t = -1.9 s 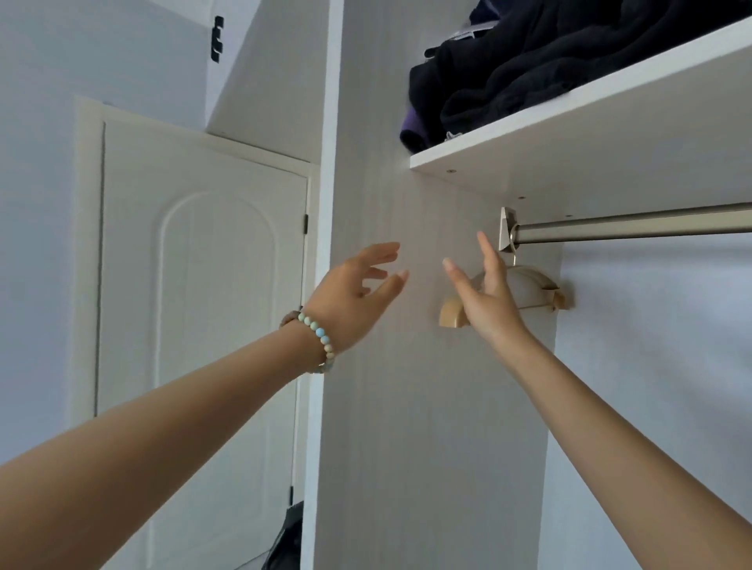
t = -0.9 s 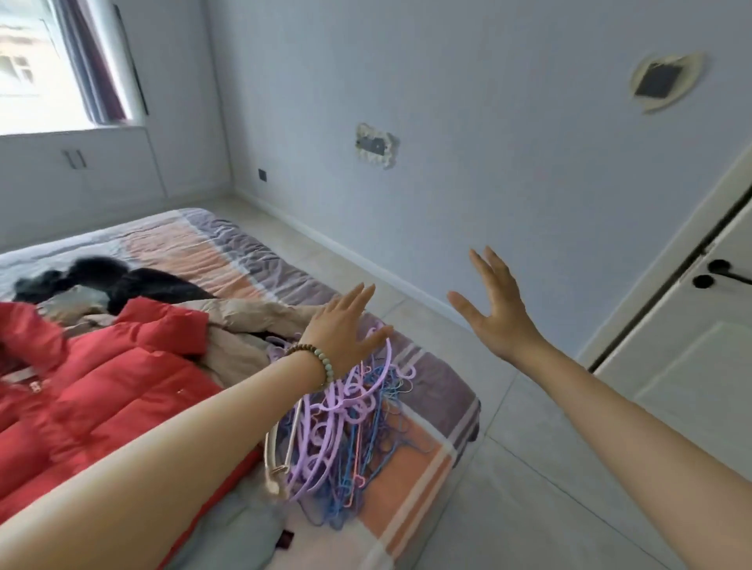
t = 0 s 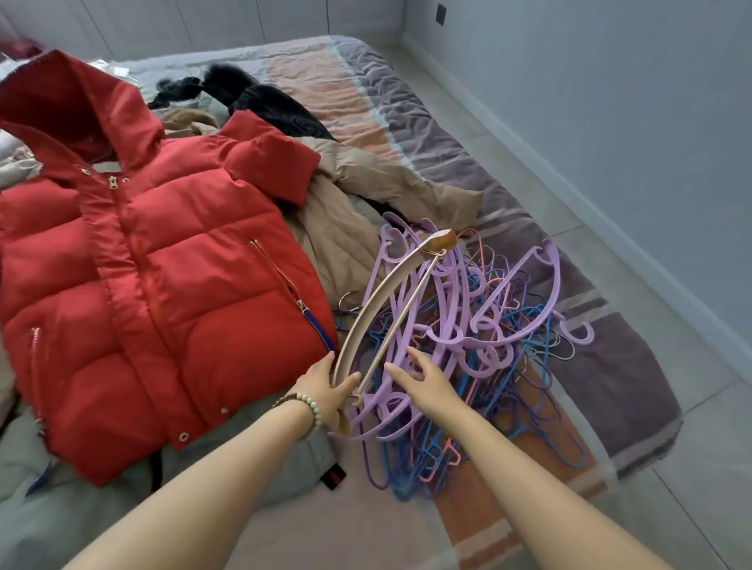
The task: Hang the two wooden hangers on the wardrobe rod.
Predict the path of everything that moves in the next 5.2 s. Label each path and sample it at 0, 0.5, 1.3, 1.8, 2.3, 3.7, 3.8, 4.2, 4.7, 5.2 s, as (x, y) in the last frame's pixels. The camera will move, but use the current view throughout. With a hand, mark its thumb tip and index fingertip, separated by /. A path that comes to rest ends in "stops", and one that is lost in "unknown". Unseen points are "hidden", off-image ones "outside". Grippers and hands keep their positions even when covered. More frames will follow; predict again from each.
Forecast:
left hand: (361, 371)/(332, 348) (341, 353)/(356, 384) unknown
right hand: (385, 360)/(403, 342) (367, 352)/(368, 342) unknown

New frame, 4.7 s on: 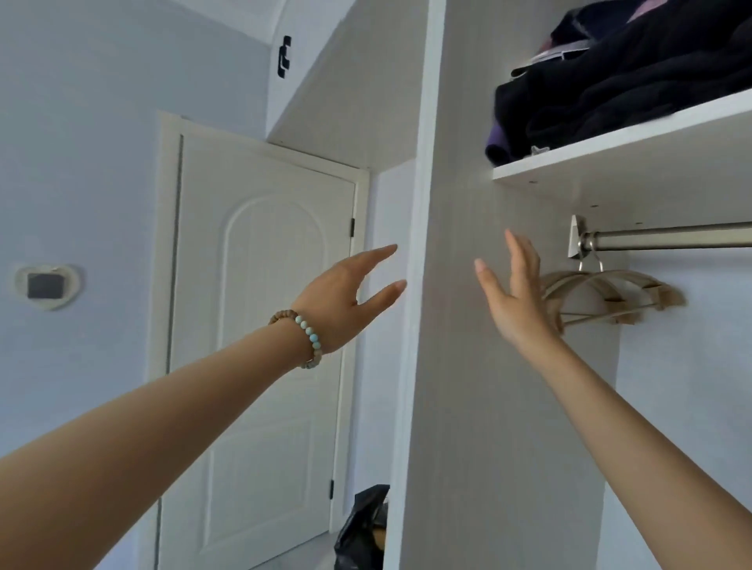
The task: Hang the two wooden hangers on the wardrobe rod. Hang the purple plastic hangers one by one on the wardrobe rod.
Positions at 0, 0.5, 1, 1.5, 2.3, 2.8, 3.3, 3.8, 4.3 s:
left hand: (402, 279)/(395, 238) outside unknown
right hand: (479, 262)/(510, 228) outside outside unknown

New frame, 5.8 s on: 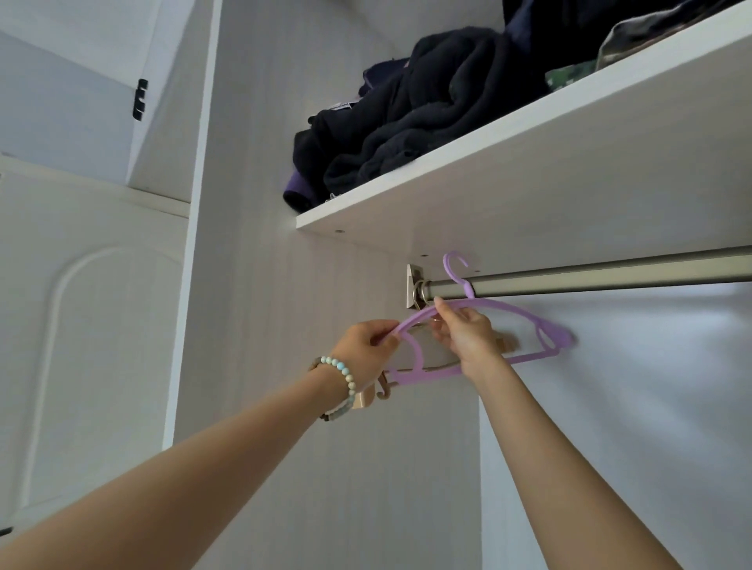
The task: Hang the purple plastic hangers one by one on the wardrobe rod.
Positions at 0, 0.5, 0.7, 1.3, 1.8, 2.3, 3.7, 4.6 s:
purple plastic hanger: (476, 333) (444, 355) (441, 358) (436, 353) stops
left hand: (396, 334)/(410, 337) (382, 356)/(395, 347) (378, 362)/(382, 343) (15, 379)/(58, 323) unknown
right hand: (435, 299)/(438, 306) (411, 323)/(431, 317) (399, 330)/(439, 321) (155, 343)/(227, 282) unknown

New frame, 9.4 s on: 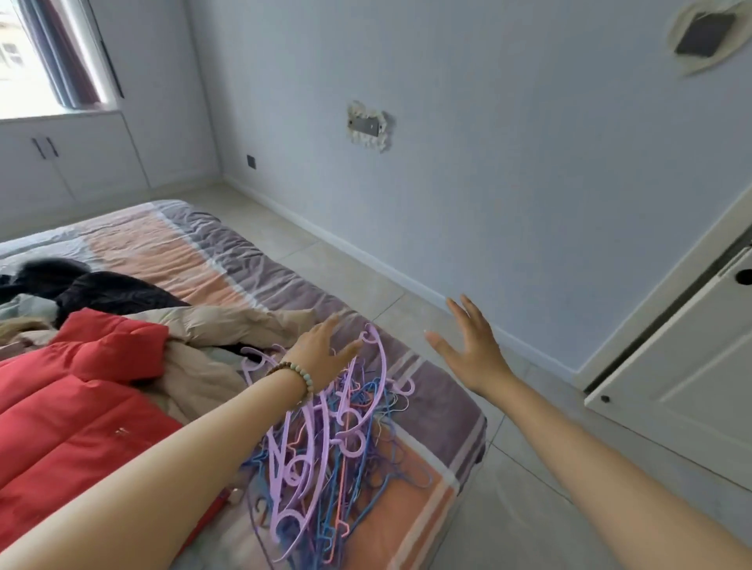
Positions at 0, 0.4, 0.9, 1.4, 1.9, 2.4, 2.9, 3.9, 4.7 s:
purple plastic hanger: (365, 382) (365, 382) (368, 373) (398, 351) (451, 280) outside hidden hidden hidden
left hand: (362, 342)/(340, 315) (341, 389)/(320, 377) (348, 405)/(339, 402) (366, 386)/(372, 386) (375, 304)/(383, 312) (741, 151)/(723, 218) unknown
right hand: (426, 329)/(446, 295) (383, 392)/(395, 375) (367, 409)/(366, 417) (386, 392)/(388, 388) (441, 300)/(439, 294) outside unknown

